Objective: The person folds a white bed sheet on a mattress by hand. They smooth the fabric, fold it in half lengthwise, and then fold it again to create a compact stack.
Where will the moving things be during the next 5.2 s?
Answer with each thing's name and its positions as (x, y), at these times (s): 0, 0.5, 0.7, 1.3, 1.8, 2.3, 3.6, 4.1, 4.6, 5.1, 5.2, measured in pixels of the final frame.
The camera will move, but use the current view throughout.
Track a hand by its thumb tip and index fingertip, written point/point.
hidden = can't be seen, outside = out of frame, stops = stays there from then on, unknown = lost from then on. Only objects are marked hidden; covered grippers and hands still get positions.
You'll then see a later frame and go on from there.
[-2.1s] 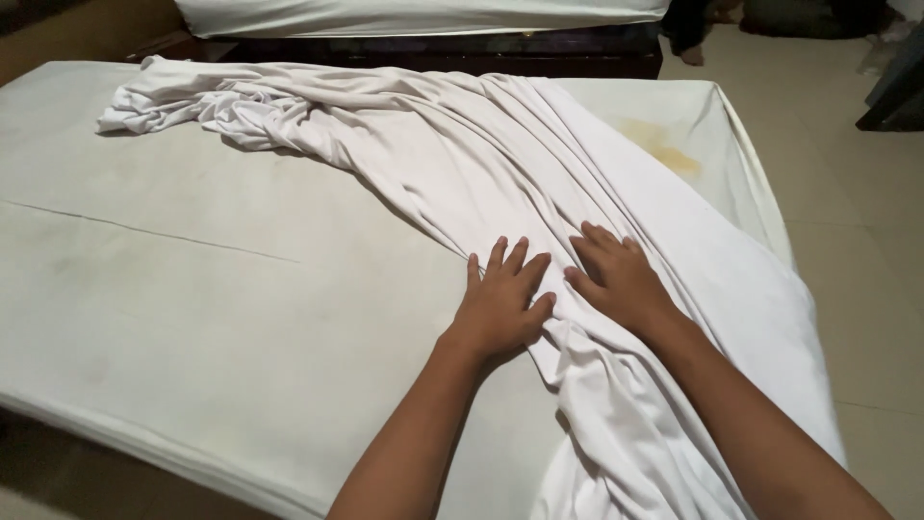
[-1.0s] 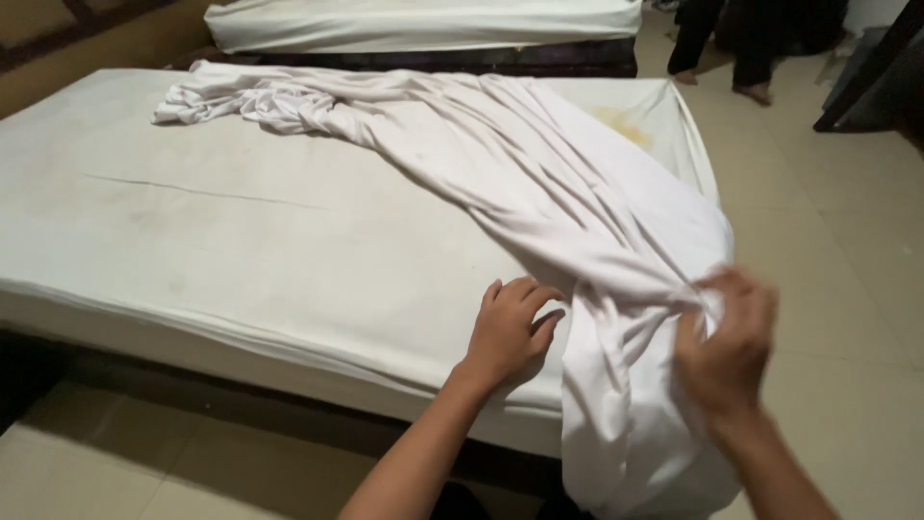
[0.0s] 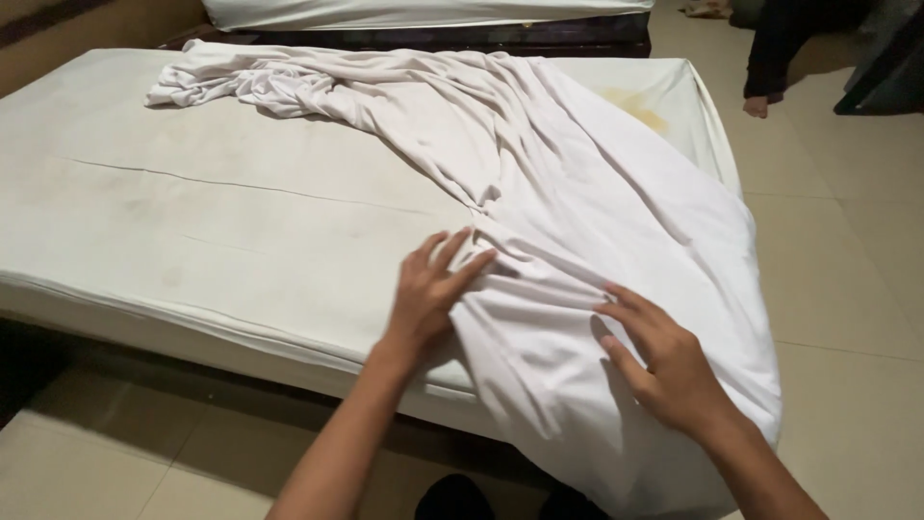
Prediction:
white bed sheet: (570, 195) (565, 203) (576, 203) (575, 206) (581, 209) (580, 208) (564, 214) (561, 211) (535, 203) (524, 190) (522, 191)
left hand: (479, 283)/(491, 251) (532, 355)/(554, 296) (577, 390)/(579, 333) (548, 372)/(525, 375) (620, 378)/(644, 321) (609, 346)/(591, 354) (568, 362)/(548, 363) (520, 356)/(495, 288) (444, 304)/(453, 277) (428, 264)/(453, 241) (428, 255)/(443, 229)
right hand: (607, 341)/(598, 308) (595, 355)/(589, 352) (600, 368)/(588, 357) (632, 372)/(638, 371) (680, 347)/(687, 348) (686, 366)/(692, 363) (621, 376)/(621, 371) (583, 359)/(597, 326) (476, 319)/(488, 316) (574, 254)/(577, 241) (503, 279)/(502, 265)

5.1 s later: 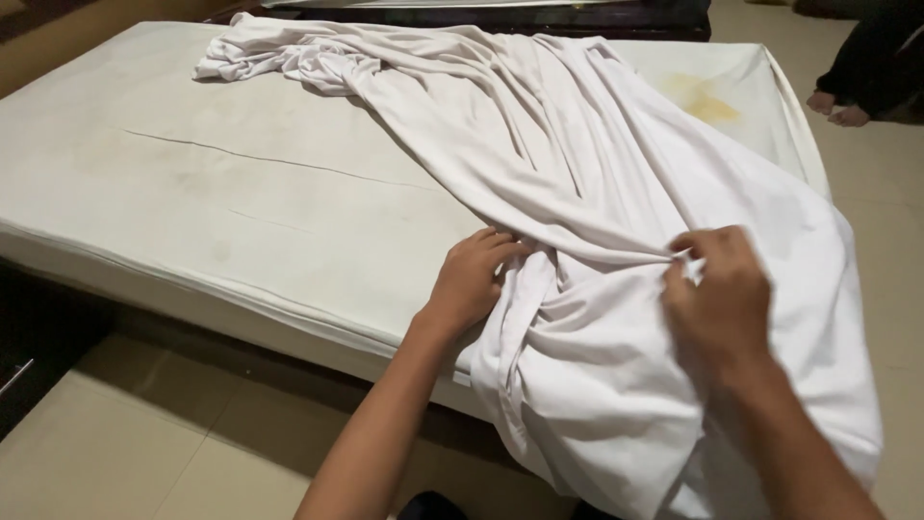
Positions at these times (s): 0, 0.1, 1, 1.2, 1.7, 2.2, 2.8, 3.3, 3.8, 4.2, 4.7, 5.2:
white bed sheet: (614, 195) (612, 197) (608, 174) (610, 168) (570, 101) (531, 60) (521, 53) (521, 54) (536, 75) (539, 64) (526, 40) (529, 70)
left hand: (498, 271)/(527, 247) (500, 261)/(517, 234) (510, 243)/(511, 211) (502, 243)/(503, 227) (484, 166)/(485, 138) (489, 116)/(502, 80) (504, 104)/(517, 70) (502, 106)/(511, 83) (501, 124)/(529, 89) (487, 106)/(515, 80) (510, 88)/(514, 63) (497, 120)/(520, 81)
right hand: (671, 269)/(673, 255) (590, 294)/(587, 277) (596, 252)/(593, 256) (562, 237)/(557, 220) (527, 170)/(541, 116) (558, 93)/(558, 70) (528, 106)/(541, 80) (515, 132)/(514, 120) (534, 182)/(543, 136) (515, 154)/(539, 107) (516, 104)/(506, 80) (520, 140)/(529, 103)

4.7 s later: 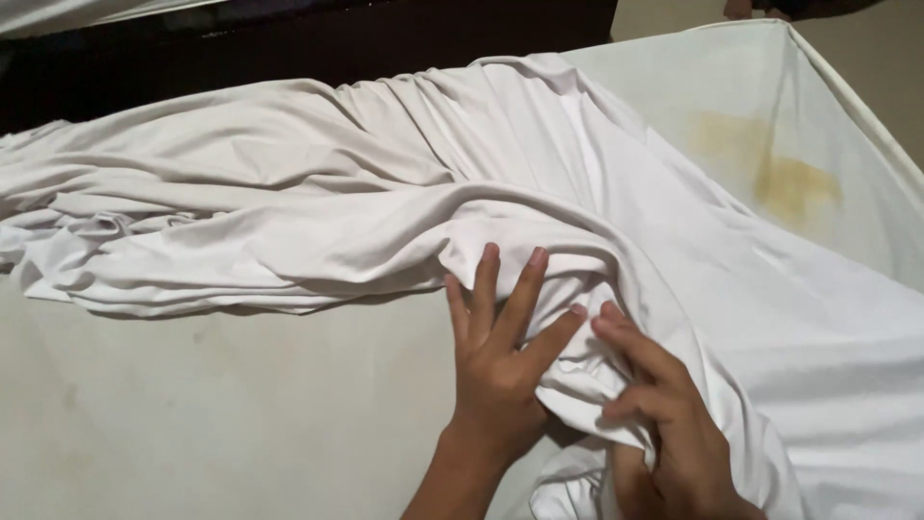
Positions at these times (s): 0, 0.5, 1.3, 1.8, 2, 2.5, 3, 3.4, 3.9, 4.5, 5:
white bed sheet: (577, 231) (579, 264) (599, 453) outside outside outside outside outside outside outside outside
left hand: (579, 354)/(584, 310) (566, 415)/(597, 330) outside outside outside outside outside outside outside outside outside
right hand: (635, 427)/(615, 408) (604, 408)/(597, 327) outside/(588, 517) outside outside outside outside outside outside outside outside

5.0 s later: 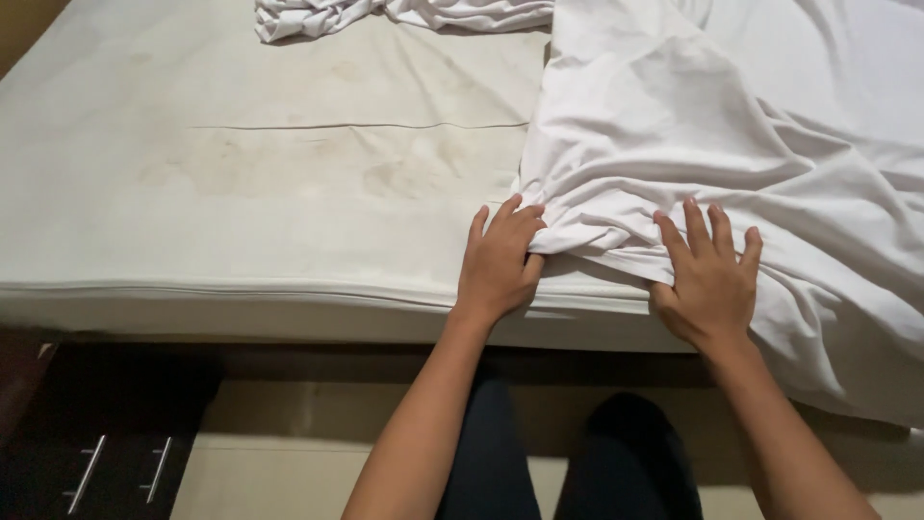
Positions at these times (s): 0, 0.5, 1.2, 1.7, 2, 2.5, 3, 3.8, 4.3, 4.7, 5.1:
white bed sheet: (722, 116) (705, 112) (722, 88) (733, 122) (734, 132) (719, 125) (693, 126) (718, 78) (706, 53) (709, 42) (713, 49)
left hand: (533, 255)/(542, 227) (536, 281)/(546, 269) (595, 322)/(584, 269) (641, 291)/(649, 259) (650, 261)/(644, 248) (611, 300)/(597, 298) (495, 230)/(500, 219) (576, 172)/(582, 157) (572, 128)/(589, 84) (618, 92)/(632, 45) (626, 76)/(627, 58)
right hand: (659, 282)/(659, 215) (692, 282)/(680, 244) (691, 302)/(709, 272) (703, 287)/(718, 247) (719, 263)/(728, 261) (656, 330)/(660, 327) (530, 230)/(566, 214) (670, 192)/(656, 173) (673, 90)/(665, 61) (733, 63)/(726, 52) (640, 102)/(686, 63)

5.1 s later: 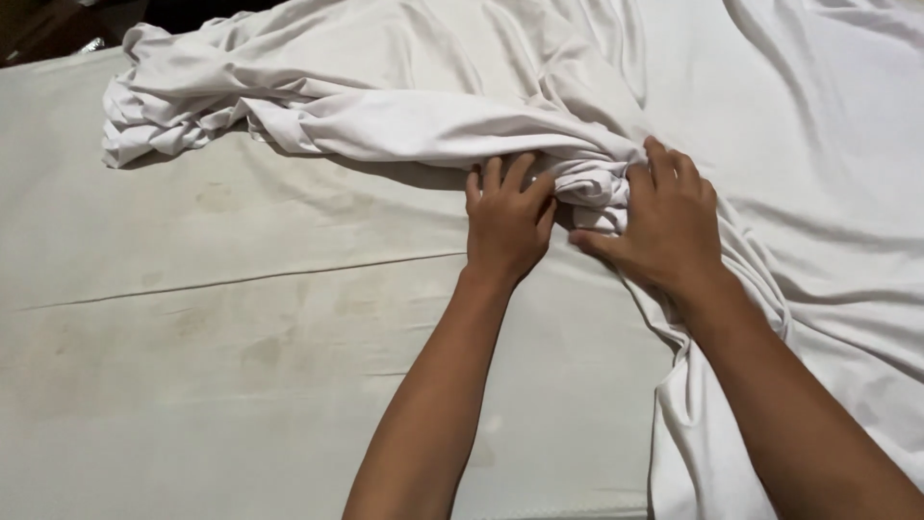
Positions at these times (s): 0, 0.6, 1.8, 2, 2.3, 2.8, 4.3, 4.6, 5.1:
white bed sheet: (664, 166) (645, 223) (407, 370) (441, 362) (461, 365) (439, 377) (499, 384) (431, 469) (432, 410)
left hand: (553, 202)/(551, 181) (489, 358)/(486, 352) outside outside/(399, 519) outside/(338, 496) outside/(271, 508) outside/(348, 499) outside outside
right hand: (577, 234)/(630, 175) (573, 343)/(581, 314) outside/(349, 484) outside/(472, 462) outside/(541, 447) (531, 475)/(536, 439) outside/(436, 497) outside outside

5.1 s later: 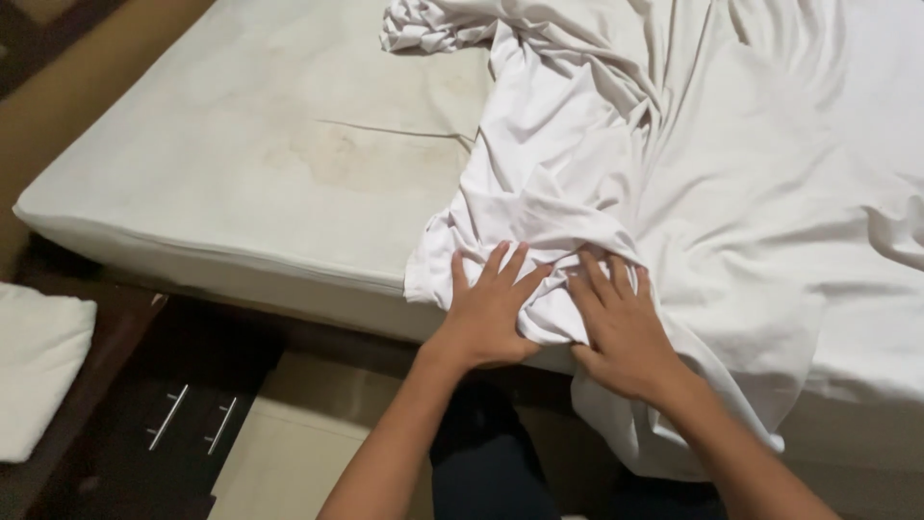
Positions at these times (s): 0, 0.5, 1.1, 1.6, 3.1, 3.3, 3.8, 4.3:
white bed sheet: (679, 166) (714, 183) (737, 191) (743, 188) (642, 173) (655, 174) (670, 178) (673, 172)
left hand: (535, 348)/(548, 266) (657, 295)/(684, 253) (745, 319)/(739, 307) (692, 288)/(708, 258) (581, 277)/(568, 218) (617, 271)/(602, 224) (590, 251)/(581, 205) (592, 255)/(570, 212)
right hand: (583, 343)/(578, 268) (699, 300)/(704, 256) (770, 318)/(772, 311) (748, 315)/(762, 291) (616, 259)/(639, 202) (622, 271)/(636, 226) (622, 261)/(635, 216) (636, 253)/(645, 210)

